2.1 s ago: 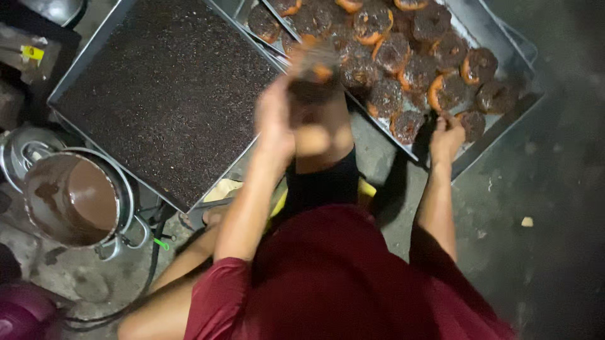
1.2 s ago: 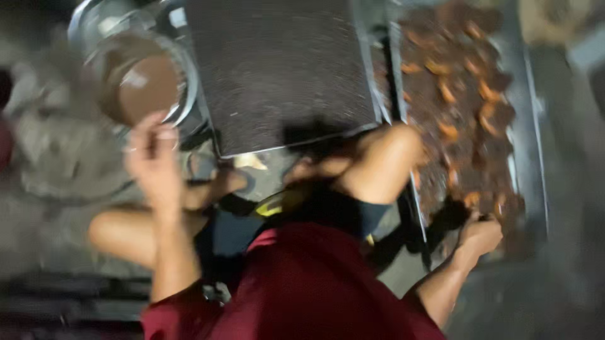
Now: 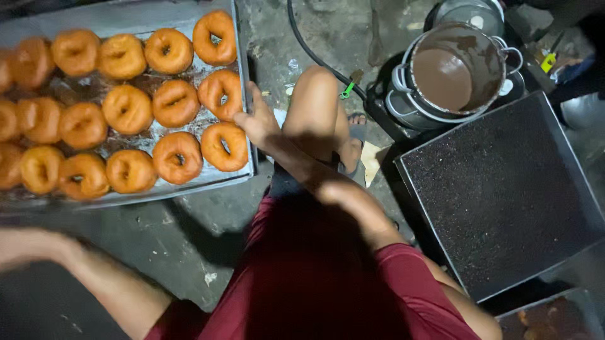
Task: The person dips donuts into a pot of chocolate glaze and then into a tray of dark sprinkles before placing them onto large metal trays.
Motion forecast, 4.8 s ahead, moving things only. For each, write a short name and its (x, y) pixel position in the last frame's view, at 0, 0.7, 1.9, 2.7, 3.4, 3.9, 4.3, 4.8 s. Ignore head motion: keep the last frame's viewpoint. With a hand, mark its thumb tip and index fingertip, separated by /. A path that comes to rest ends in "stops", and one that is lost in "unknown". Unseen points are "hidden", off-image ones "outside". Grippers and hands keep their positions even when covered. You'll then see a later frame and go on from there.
large metal tray of donuts: (118, 104) (302, 121) outside outside outside stops
right hand: (238, 113)/(252, 82) (414, 215)/(444, 175) outside outside outside outside outside outside

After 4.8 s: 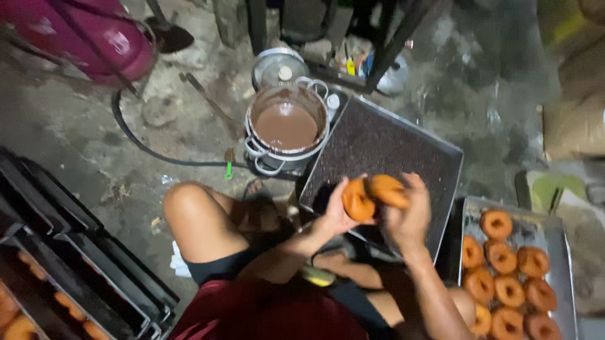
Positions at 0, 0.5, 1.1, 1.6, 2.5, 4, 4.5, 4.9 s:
ring donut: (388, 191) (351, 198) (268, 138) (292, 139) (391, 180) (489, 242) (481, 237) (476, 234)
ring donut: (357, 200) (348, 212) (358, 240) (357, 233) (358, 195) (376, 193) (504, 249) (523, 266)
ring donut: (496, 224) (496, 224) (496, 224) (496, 224) (496, 224) (496, 224) (488, 216) (481, 209)
left hand: (345, 180)/(366, 177) (344, 196)/(351, 180) (337, 209)/(355, 218) (341, 206)/(353, 214) (374, 193)/(378, 190) (402, 194)/(404, 189) (523, 235)/(526, 231) (520, 255)/(526, 250)
right hand: (393, 199)/(403, 190) (345, 214)/(351, 182) (273, 140)/(264, 132) (295, 127)/(284, 128) (384, 192)/(396, 176) (512, 253)/(510, 250) (546, 266)/(542, 258) (553, 283)/(554, 284)

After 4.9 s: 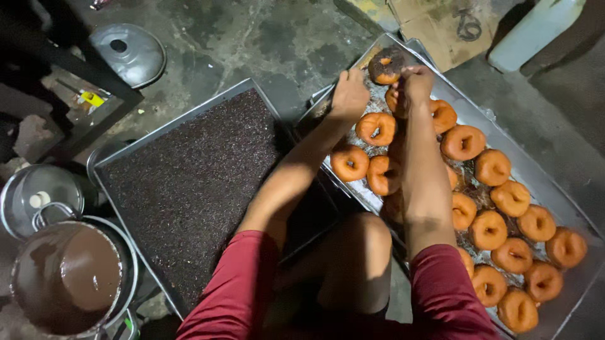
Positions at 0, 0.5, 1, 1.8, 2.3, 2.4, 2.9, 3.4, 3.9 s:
ring donut: (387, 65) (373, 45) stops
ring donut: (300, 111) (266, 133) (215, 202) (248, 214) (264, 221) (267, 222) (186, 215) (219, 204) (215, 221)
ring donut: (398, 98) (390, 71) (191, 219) (107, 268) (125, 276) (113, 277) (186, 217) (204, 187) (234, 166)
left hand: (359, 94)/(358, 84) (258, 139)/(267, 127) (166, 235)/(182, 211) (222, 227)/(234, 221) (216, 233)/(227, 221) (213, 237)/(222, 223) (138, 263)/(137, 234) (179, 240)/(179, 214) (204, 247)/(204, 239)
right hand: (405, 70)/(406, 69) (390, 81)/(406, 72) (183, 239)/(154, 217) (95, 287)/(79, 284) (90, 297)/(86, 299) (77, 294)/(68, 300) (165, 255)/(141, 238) (193, 225)/(188, 211) (226, 182)/(222, 178)

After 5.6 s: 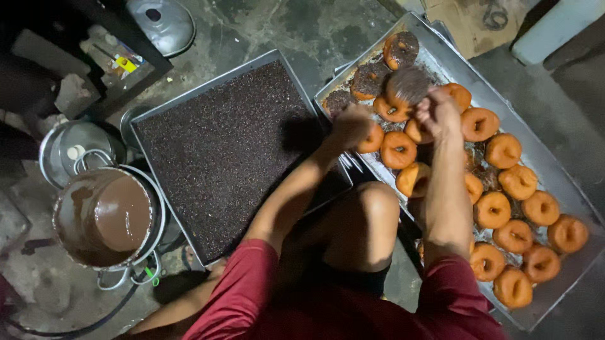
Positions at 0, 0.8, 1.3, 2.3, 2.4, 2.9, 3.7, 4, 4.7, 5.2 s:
ring donut: (408, 86) (433, 67) stops
ring donut: (370, 137) (303, 139) (229, 187) hidden hidden hidden (246, 193) (246, 195) (247, 199) (245, 188)
ring donut: (391, 108) (404, 102) (219, 189) (132, 230) (134, 229) (127, 230) (178, 175) (130, 223) (139, 210) (210, 207)
left hand: (371, 115)/(374, 110) (285, 137)/(303, 132) (203, 190)/(211, 172) (240, 197)/(251, 186) (241, 198)/(252, 187) (236, 198)/(244, 187) (218, 205)/(225, 192) (247, 199)/(257, 190) (227, 213)/(225, 196) (204, 203)/(215, 185)
right hand: (432, 89)/(431, 91) (409, 100)/(424, 86) (212, 210)/(190, 178) (129, 242)/(111, 245) (127, 239)/(112, 243) (100, 242)/(85, 248) (177, 192)/(149, 172) (124, 238)/(112, 234) (119, 211)/(107, 213) (219, 225)/(211, 210)

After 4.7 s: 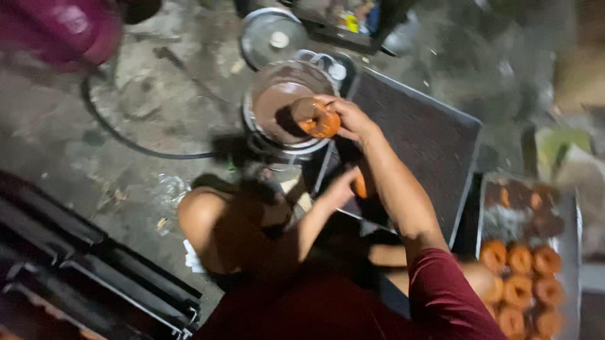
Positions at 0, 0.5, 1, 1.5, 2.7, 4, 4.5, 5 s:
ring donut: (360, 182) (379, 172) (370, 165) (364, 154) (385, 146) (519, 225) stops
ring donut: (317, 117) (400, 171) (411, 161) (404, 161) (498, 224) (491, 225) stops
ring donut: (546, 260) (546, 260) (546, 260) (546, 260) (546, 260) (558, 263) (518, 219) (395, 182)
ring donut: (520, 258) (520, 258) (520, 258) (520, 258) (520, 258) (520, 258) (466, 210) (361, 177)
left hand: (361, 179)/(367, 166) (381, 161)/(398, 156) (393, 168)/(396, 154) (384, 163)/(387, 155) (412, 152)/(411, 146) (418, 200)/(419, 197) (437, 188)/(446, 190) (377, 178)/(371, 154)
right hand: (328, 107)/(312, 99) (405, 188)/(416, 175) (416, 175)/(419, 168) (407, 172)/(411, 168) (509, 233)/(503, 237) (547, 258)/(583, 264) (485, 228)/(519, 215) (385, 173)/(387, 159)

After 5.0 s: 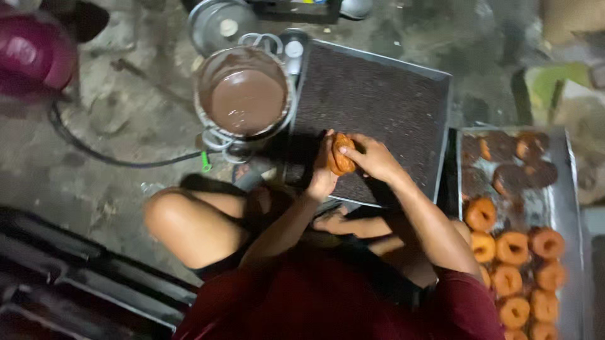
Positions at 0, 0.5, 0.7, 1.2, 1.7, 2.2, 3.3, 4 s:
ring donut: (345, 152) (168, 94) (168, 94) (186, 114) (180, 105) (201, 108) (239, 119) (228, 94)
ring donut: (334, 156) (313, 164) (295, 166) (265, 178) (268, 177) (261, 169) (253, 165) (215, 115)
left hand: (341, 153)/(334, 130) (305, 159)/(302, 138) (292, 163)/(291, 147) (263, 177)/(254, 161) (263, 173)/(261, 161) (237, 172)/(250, 162) (233, 168)/(243, 159) (190, 123)/(204, 111)
right hand: (345, 146)/(349, 132) (279, 108)/(270, 103) (276, 96)/(275, 90) (222, 112)/(219, 109) (222, 110)/(217, 96) (229, 105)/(232, 102) (261, 111)/(261, 111) (257, 99)/(257, 85)

